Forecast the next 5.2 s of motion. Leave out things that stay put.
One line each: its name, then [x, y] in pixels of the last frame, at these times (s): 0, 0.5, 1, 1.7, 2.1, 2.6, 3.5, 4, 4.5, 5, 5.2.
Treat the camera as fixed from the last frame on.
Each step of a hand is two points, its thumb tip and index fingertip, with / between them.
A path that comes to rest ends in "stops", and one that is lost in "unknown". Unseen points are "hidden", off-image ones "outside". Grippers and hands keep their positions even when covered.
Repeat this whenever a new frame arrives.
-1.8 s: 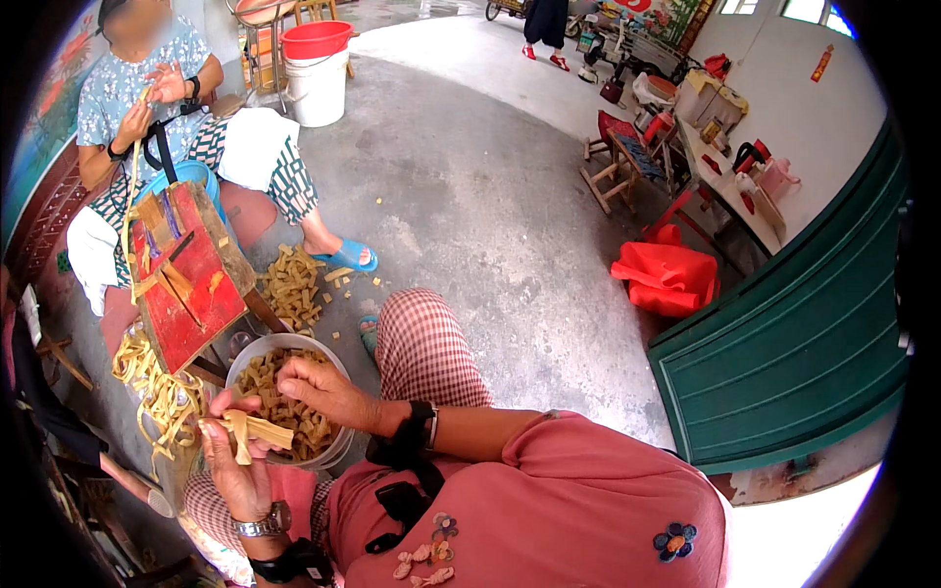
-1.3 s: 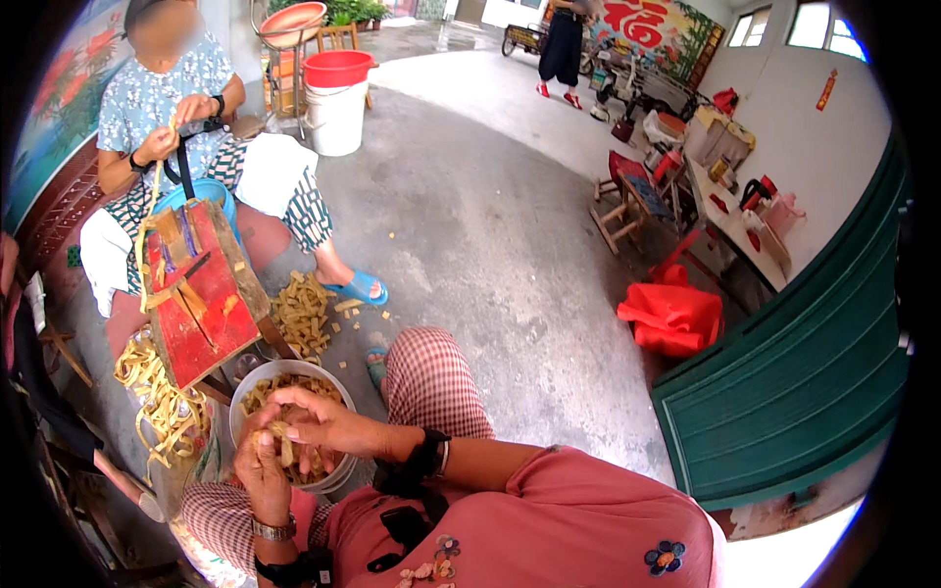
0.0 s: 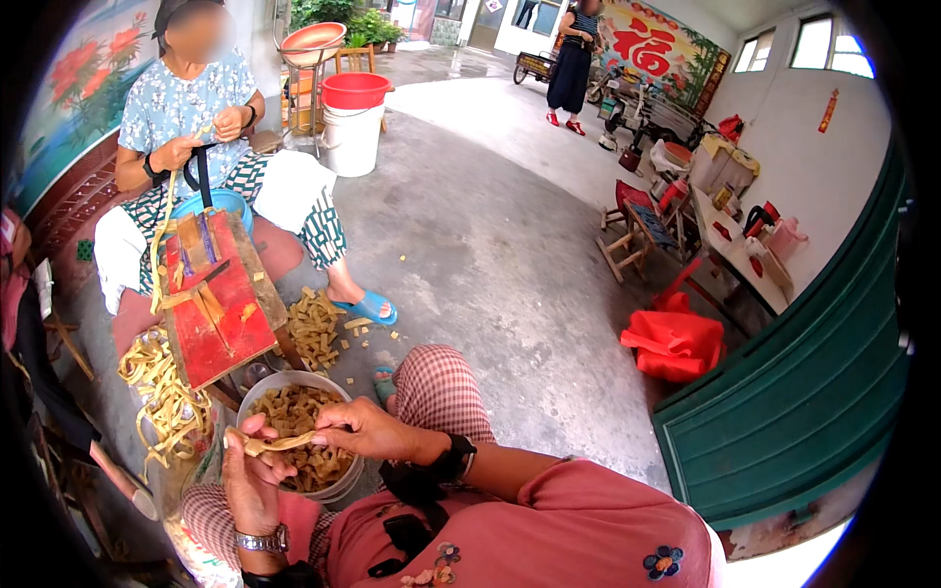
short yellow tofu skin strip: [276, 442] [287, 457] [273, 461] [266, 458] [298, 467] [307, 461] [297, 448] [285, 441] [279, 431] [289, 435] [289, 440]
left hand: [226, 433]/[257, 423] [279, 454]/[284, 455] [241, 463]/[238, 458] [235, 467]/[242, 463] [264, 511]/[282, 471] [306, 475]/[334, 457] [297, 453]/[303, 449] [275, 436]/[274, 436] [284, 429]/[286, 426] [288, 444]/[293, 437] [296, 446]/[300, 442]
right hand: [317, 442]/[322, 438] [321, 443]/[323, 435] [337, 450]/[343, 445] [335, 439]/[348, 429] [337, 427]/[342, 413] [329, 427]/[305, 416] [301, 453]/[283, 438] [296, 450]/[301, 451] [299, 452]/[296, 439] [307, 453]/[298, 439] [304, 449]/[303, 434]

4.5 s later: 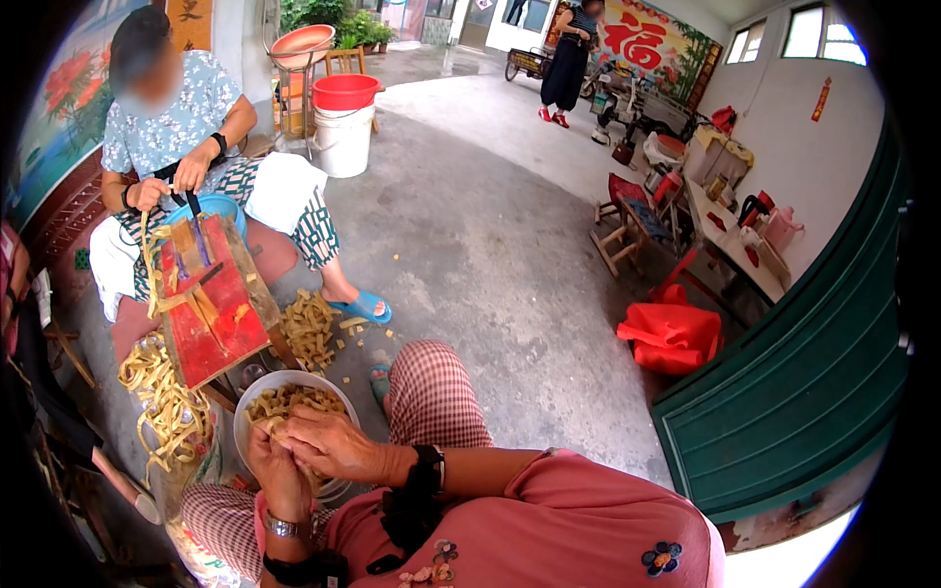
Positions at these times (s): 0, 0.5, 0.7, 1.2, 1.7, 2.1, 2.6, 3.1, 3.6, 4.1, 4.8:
short yellow tofu skin strip: [273, 428] [284, 431] [284, 436] [292, 434] [284, 434] [292, 452] [300, 459] [303, 429] [301, 413] [287, 421] [204, 314]
left hand: [278, 426]/[280, 423] [283, 441]/[287, 434] [291, 443]/[294, 438] [302, 443]/[289, 429] [288, 440]/[283, 428] [290, 450]/[286, 441] [299, 457]/[289, 447] [295, 449]/[298, 427] [294, 436]/[273, 393] [276, 427]/[263, 394] [186, 315]/[191, 318]
right hand: [293, 448]/[289, 434] [301, 449]/[292, 435] [298, 445]/[296, 430] [295, 434]/[305, 425] [299, 438]/[297, 429] [293, 433]/[288, 434] [302, 444]/[301, 451] [304, 399]/[306, 409] [308, 373]/[294, 403] [284, 412]/[285, 413] [218, 296]/[217, 297]

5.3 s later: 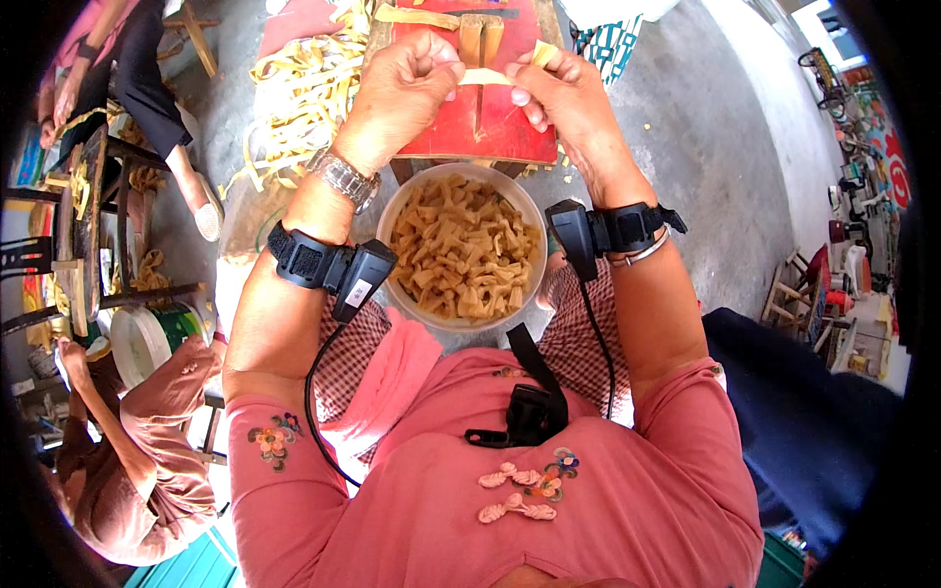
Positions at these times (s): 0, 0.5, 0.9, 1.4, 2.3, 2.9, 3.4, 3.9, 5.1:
short yellow tofu skin strip: [482, 76] [438, 92] [459, 141] hidden hidden hidden hidden hidden hidden
long yellow tofu skin strip: hidden hidden hidden hidden hidden [295, 176] [241, 207] [247, 265] [526, 210]
left hand: [463, 65]/[462, 68] [411, 60]/[436, 75] [452, 117]/[467, 127] [423, 205]/[436, 186] [277, 208]/[283, 204] [323, 197]/[319, 192] [269, 240]/[274, 231] [135, 218]/[154, 176] [392, 171]/[397, 173]
right hand: [511, 68]/[508, 69] [500, 146]/[514, 151] [524, 119]/[524, 132] [542, 141]/[546, 159] [444, 242]/[438, 236] [448, 254]/[445, 246] [447, 241]/[444, 232] [384, 228]/[372, 218] [733, 180]/[713, 167]

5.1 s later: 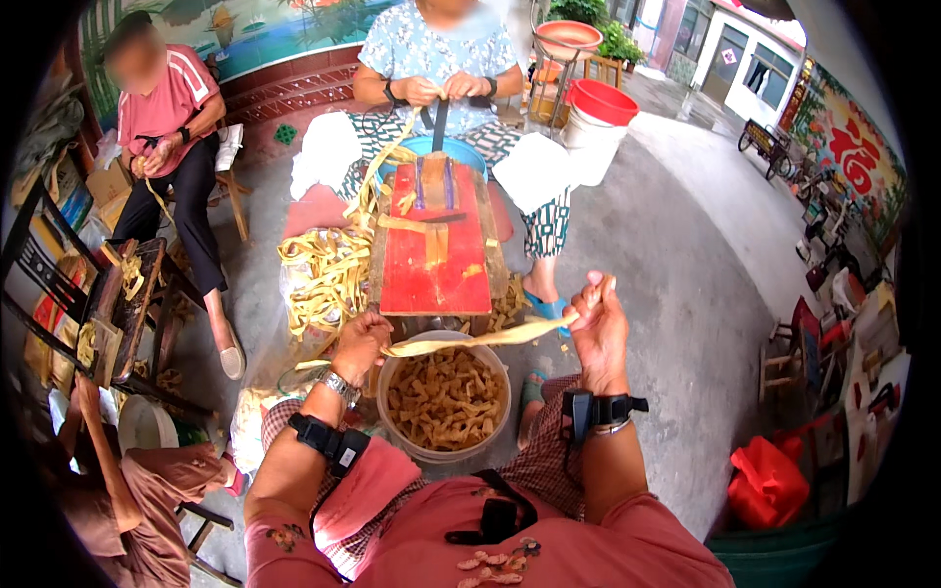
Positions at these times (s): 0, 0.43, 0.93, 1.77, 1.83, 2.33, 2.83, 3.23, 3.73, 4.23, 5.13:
long yellow tofu skin strip: [470, 341] [494, 322] [416, 351] [438, 359] [439, 358] [409, 337] [416, 354] [420, 335] [423, 343] [406, 334] [423, 332]
left hand: [384, 326]/[388, 328] [374, 338]/[375, 337] [419, 335]/[438, 344] [427, 356]/[434, 342] [429, 352]/[435, 338] [413, 346]/[411, 337] [405, 331]/[414, 325] [438, 337]/[433, 307] [394, 311]/[419, 314] [351, 302]/[382, 306] [384, 310]/[389, 308]
right hand: [611, 277]/[593, 275] [608, 242]/[588, 243] [427, 354]/[411, 366] [443, 324]/[439, 346] [444, 327]/[435, 348] [436, 338]/[436, 342] [436, 335]/[426, 343] [435, 326]/[430, 336] [447, 328]/[445, 322] [450, 343]/[456, 348] [455, 339]/[460, 356]

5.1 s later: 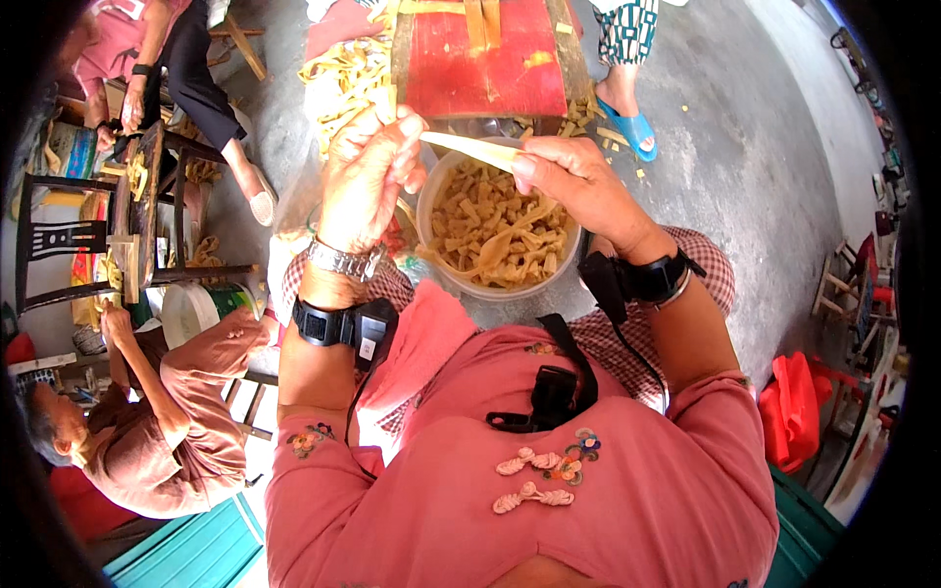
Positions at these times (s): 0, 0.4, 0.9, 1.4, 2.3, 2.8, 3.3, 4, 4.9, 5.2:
long yellow tofu skin strip: [473, 148] [513, 33] [508, 70] [482, 186] [496, 185] [483, 168] [471, 168] [481, 165] [476, 129] [503, 39]
left hand: [412, 119]/[420, 115] [456, 18]/[466, 20] [494, 151]/[489, 161] [480, 141]/[496, 149] [485, 176]/[485, 159] [487, 172]/[505, 127] [466, 134]/[509, 136] [415, 112]/[482, 132] [430, 102]/[435, 109] [460, 28]/[464, 42]
right hand: [522, 160]/[528, 183] [556, 41]/[570, 64] [526, 96]/[537, 110] [488, 206]/[481, 220] [494, 165]/[496, 175] [504, 147]/[495, 151] [492, 147]/[501, 114] [546, 170]/[544, 172] [528, 134]/[543, 160] [549, 39]/[573, 66]

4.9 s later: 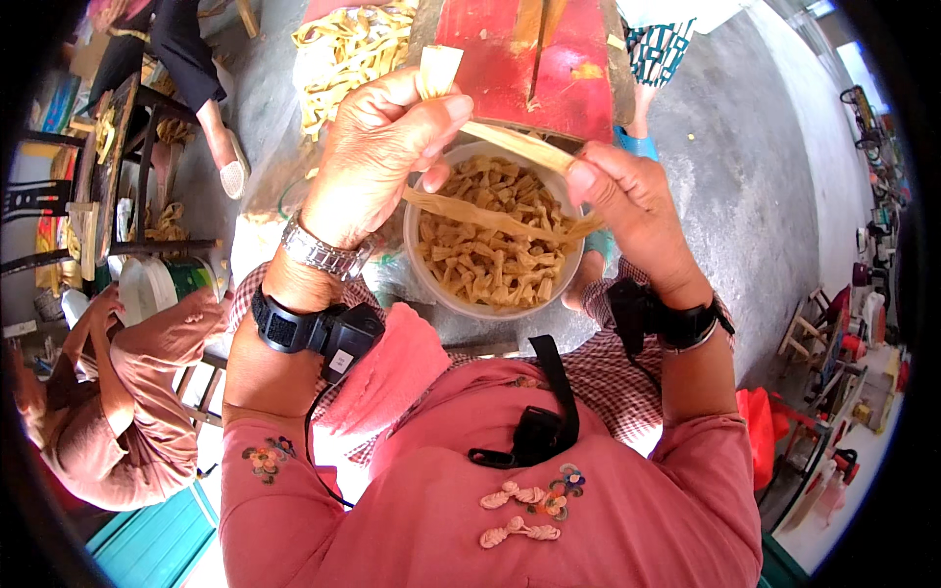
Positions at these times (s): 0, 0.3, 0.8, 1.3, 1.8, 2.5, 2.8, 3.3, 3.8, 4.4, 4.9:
long yellow tofu skin strip: [515, 144] [564, 40] [579, 83] [565, 147] [575, 218] [546, 187] [545, 186] [531, 193] [571, 196] [497, 162] [503, 136]
left hand: [464, 99]/[468, 110] [517, 13]/[516, 32] [553, 161]/[536, 166] [527, 168]/[535, 188] [559, 211]/[546, 186] [551, 201]/[584, 137] [551, 199]/[577, 142] [551, 177]/[570, 135] [497, 129]/[574, 186] [507, 127]/[523, 142] [446, 77]/[461, 86]
right hand: [577, 164]/[580, 194] [620, 55]/[632, 91] [598, 113]/[602, 138] [574, 192]/[547, 208] [560, 148]/[542, 184] [583, 164]/[561, 170] [584, 159]/[561, 177] [564, 166]/[550, 147] [646, 163]/[615, 175] [531, 194]/[527, 197] [563, 167]/[569, 196]

